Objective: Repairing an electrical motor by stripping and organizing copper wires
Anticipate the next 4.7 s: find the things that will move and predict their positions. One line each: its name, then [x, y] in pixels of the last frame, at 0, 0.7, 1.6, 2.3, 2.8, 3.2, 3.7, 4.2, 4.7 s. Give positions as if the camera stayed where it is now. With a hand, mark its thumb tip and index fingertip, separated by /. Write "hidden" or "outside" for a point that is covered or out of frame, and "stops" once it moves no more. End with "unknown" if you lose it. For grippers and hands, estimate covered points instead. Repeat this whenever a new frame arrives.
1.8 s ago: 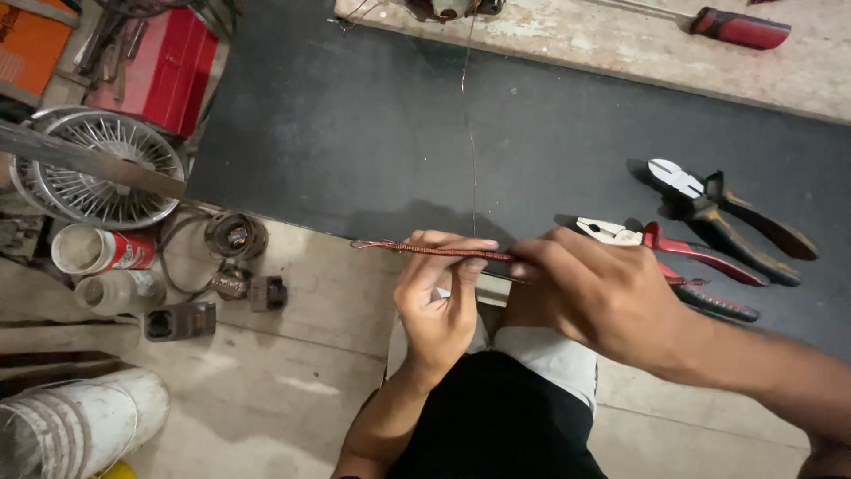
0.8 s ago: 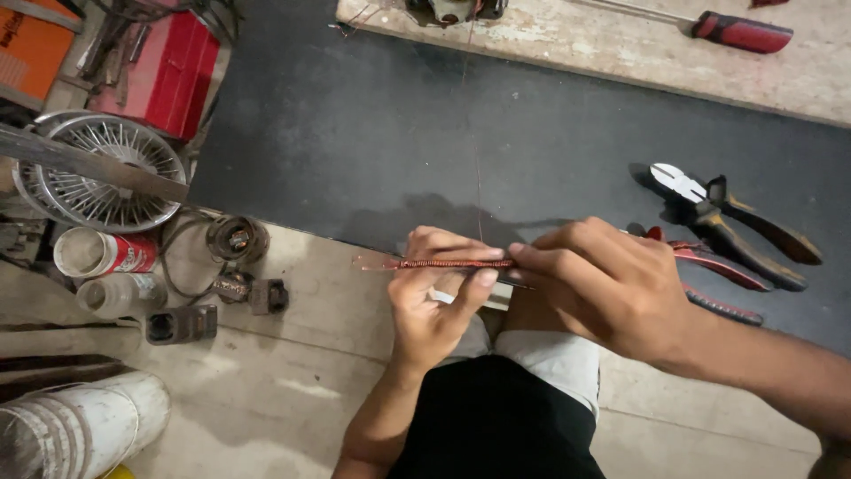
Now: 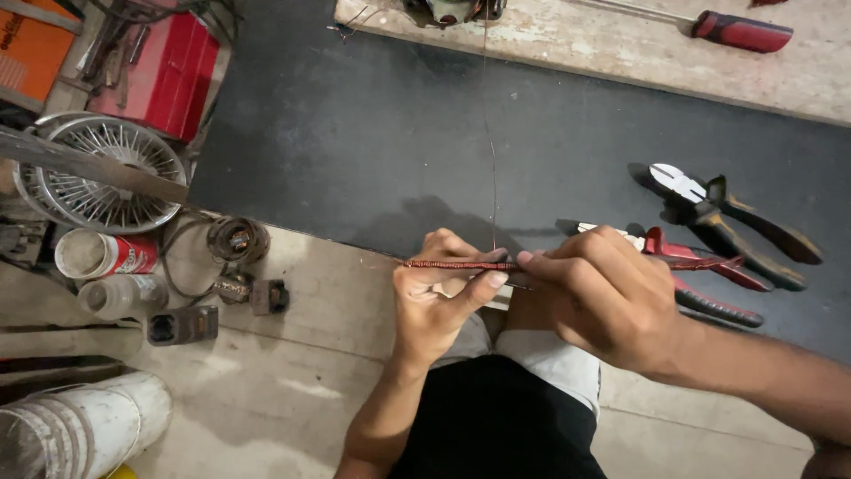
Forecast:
twisted copper wire bundle: [539, 265] [525, 269] [523, 258] [522, 250] [522, 245] [522, 241] [523, 239] [518, 232] [519, 226]
left hand: [505, 282]/[502, 259] [491, 275]/[490, 264] [489, 253]/[484, 241] [481, 247]/[484, 239] [480, 242]/[485, 234] [478, 236]/[483, 228] [480, 235]/[483, 226] [481, 228]/[483, 220] [477, 221]/[480, 210]
right hand: [540, 273]/[530, 256] [517, 281]/[514, 258] [516, 269]/[514, 246] [525, 264]/[515, 247] [524, 255]/[515, 231] [526, 245]/[515, 232] [518, 249]/[514, 226] [525, 241]/[511, 223] [524, 236]/[513, 220]

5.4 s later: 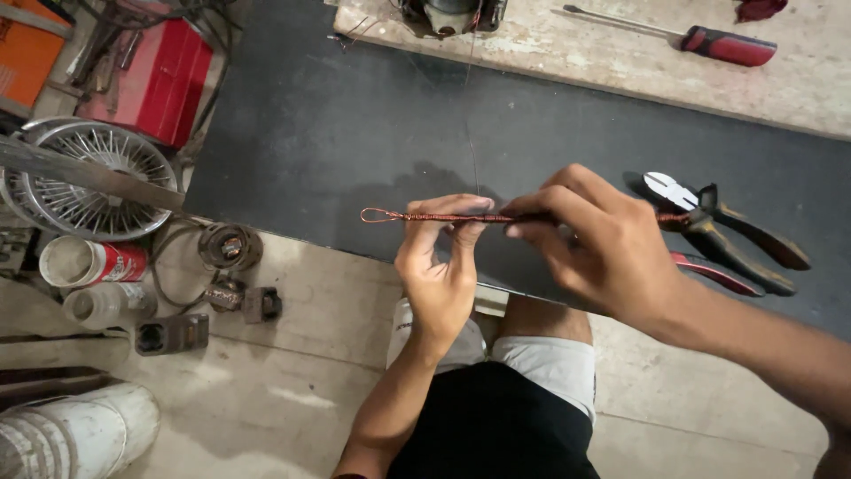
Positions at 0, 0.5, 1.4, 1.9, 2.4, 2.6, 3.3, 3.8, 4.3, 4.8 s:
twisted copper wire bundle: [524, 218] [520, 211] [523, 208] [540, 216] [552, 224] [556, 229] [536, 211] [526, 215] [516, 208] [514, 201]
left hand: [485, 219]/[484, 203] [488, 218]/[484, 207] [487, 227]/[487, 206] [496, 235]/[494, 216] [501, 242]/[499, 224] [500, 243]/[499, 226] [490, 227]/[487, 207] [488, 212]/[489, 203] [481, 210]/[481, 198] [487, 202]/[478, 193]
right hand: [525, 233]/[515, 211] [527, 223]/[508, 203] [529, 222]/[513, 202] [539, 230]/[522, 209] [543, 240]/[536, 216] [536, 247]/[531, 219] [528, 230]/[511, 204] [521, 217]/[507, 213] [496, 236]/[500, 191] [515, 207]/[508, 200]

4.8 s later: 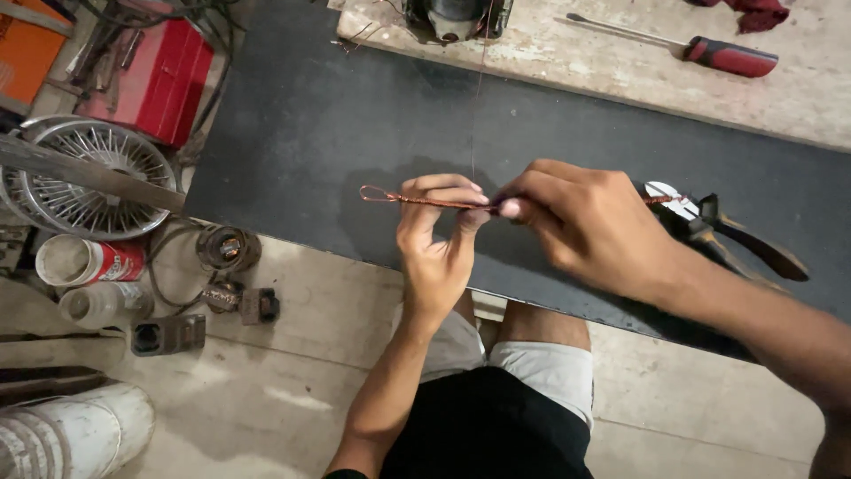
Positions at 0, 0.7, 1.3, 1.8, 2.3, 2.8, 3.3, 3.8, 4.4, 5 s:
twisted copper wire bundle: [519, 208] [519, 202] [517, 197] [519, 195] [517, 187] [518, 190] [521, 185] [527, 182] [518, 177] [529, 174]
left hand: [491, 208]/[483, 199] [482, 201]/[480, 193] [485, 200]/[486, 186] [486, 196]/[481, 185] [477, 192]/[480, 182] [482, 193]/[482, 186] [485, 190]/[484, 179] [486, 187]/[481, 178] [478, 185]/[475, 176] [481, 181]/[484, 168]
right hand: [519, 213]/[512, 206] [514, 210]/[509, 190] [522, 204]/[509, 190] [511, 203]/[507, 185] [514, 191]/[506, 183] [508, 199]/[507, 183] [516, 189]/[510, 179] [514, 190]/[502, 176] [508, 200]/[500, 163] [517, 178]/[509, 166]

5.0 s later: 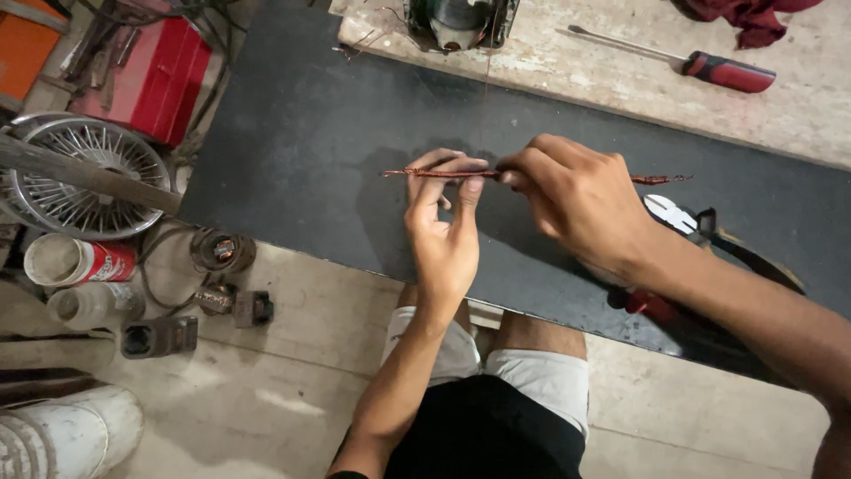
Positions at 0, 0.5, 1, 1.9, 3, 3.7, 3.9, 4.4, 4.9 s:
twisted copper wire bundle: [529, 174] [528, 172] [533, 165] [536, 157] [533, 149] [531, 137] [531, 133] [540, 128] [489, 145]
left hand: [482, 181]/[485, 167] [474, 177]/[479, 165] [484, 168]/[482, 170] [478, 146]/[475, 174] [479, 136]/[472, 170] [470, 133]/[470, 153] [469, 133]/[469, 159] [468, 131]/[474, 159] [461, 140]/[466, 132]
right hand: [518, 178]/[510, 166] [510, 182]/[510, 154] [521, 165]/[519, 158] [513, 152]/[520, 153] [514, 151]/[518, 148] [503, 152]/[505, 131] [504, 142]/[507, 131] [513, 127]/[524, 133] [629, 8]/outside

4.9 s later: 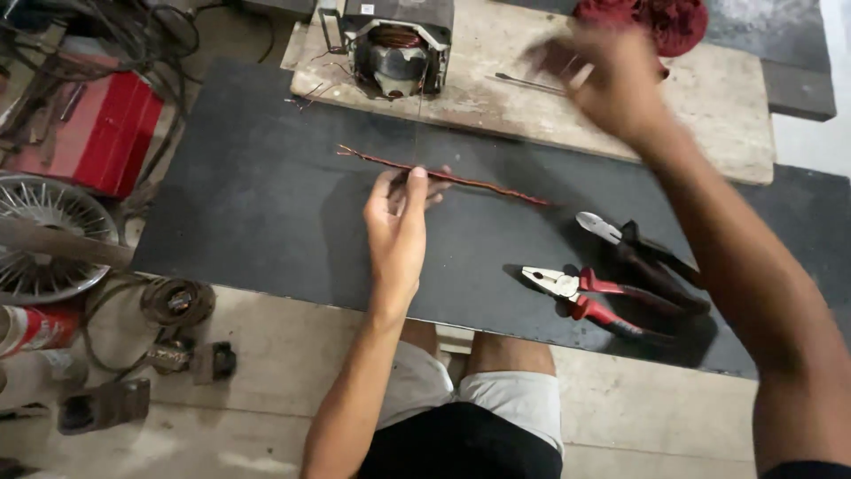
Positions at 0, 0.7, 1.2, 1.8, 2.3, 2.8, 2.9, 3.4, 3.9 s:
twisted copper wire bundle: [445, 178] [430, 192] [450, 205] [462, 205] [434, 211] [433, 208] [436, 216] [433, 222] [432, 214]
dark red cloth rag: [644, 19] [496, 119] [475, 131] [485, 128] [629, 38] stops
left hand: [420, 175]/[424, 168] [424, 188]/[422, 175] [436, 182]/[431, 169] [450, 195]/[444, 181] [430, 188]/[425, 181] [431, 206]/[397, 187] [435, 226]/[397, 201] [431, 228]/[394, 214] [430, 224]/[393, 197]
right hand: [552, 63]/[532, 53] [508, 125]/[506, 112] [437, 133]/[449, 163] [428, 160]/[450, 136] outside outside outside outside outside

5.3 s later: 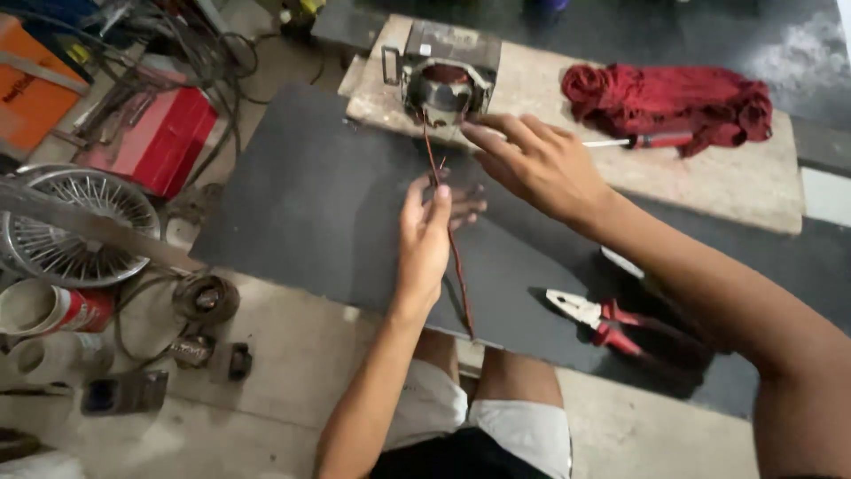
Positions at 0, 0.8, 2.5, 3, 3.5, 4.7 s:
twisted copper wire bundle: [449, 229] [488, 205] [481, 171] [480, 222] [461, 455] [502, 383]
left hand: [441, 189]/[444, 171] [464, 169]/[458, 152] [449, 132]/[448, 121] [450, 179]/[451, 168] [445, 439]/[451, 420] [482, 368]/[486, 358]
right hand: [483, 144]/[468, 130] [465, 126]/[455, 111] unknown

